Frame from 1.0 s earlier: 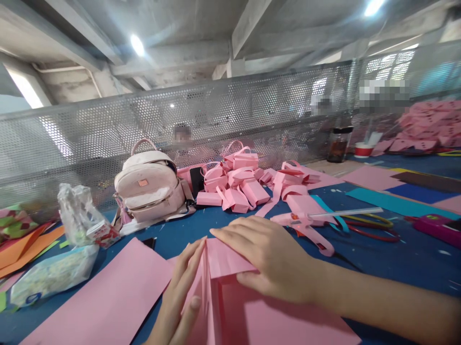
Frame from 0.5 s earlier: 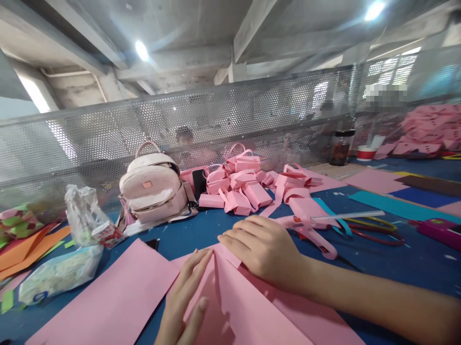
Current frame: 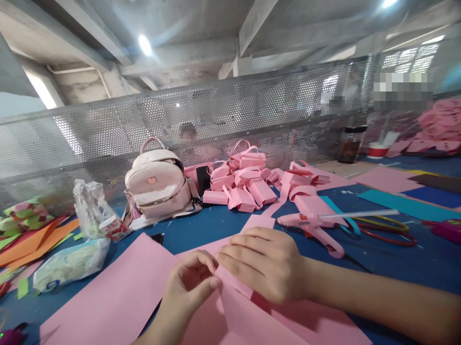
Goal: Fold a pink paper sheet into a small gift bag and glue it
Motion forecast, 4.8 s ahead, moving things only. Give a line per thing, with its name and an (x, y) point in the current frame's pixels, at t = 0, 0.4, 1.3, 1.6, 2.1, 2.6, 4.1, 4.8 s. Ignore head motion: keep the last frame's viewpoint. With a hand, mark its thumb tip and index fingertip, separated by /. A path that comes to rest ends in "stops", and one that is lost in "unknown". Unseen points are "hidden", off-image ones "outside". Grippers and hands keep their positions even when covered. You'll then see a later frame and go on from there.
partly folded pink paper sheet: (238, 292) (241, 294) (241, 294) (241, 294) (242, 295) (239, 295) (228, 265) (212, 274)
left hand: (220, 275)/(213, 277) (220, 279)/(214, 278) (220, 278)/(214, 279) (222, 281)/(214, 280) (222, 281)/(215, 280) (222, 281)/(215, 279) (234, 321)/(248, 312) (179, 236)/(192, 242)
right hand: (234, 265)/(221, 258) (234, 270)/(220, 262) (233, 275)/(220, 266) (233, 274)/(221, 267) (234, 274)/(221, 267) (236, 272)/(223, 267) (238, 226)/(223, 211) (242, 254)/(228, 232)

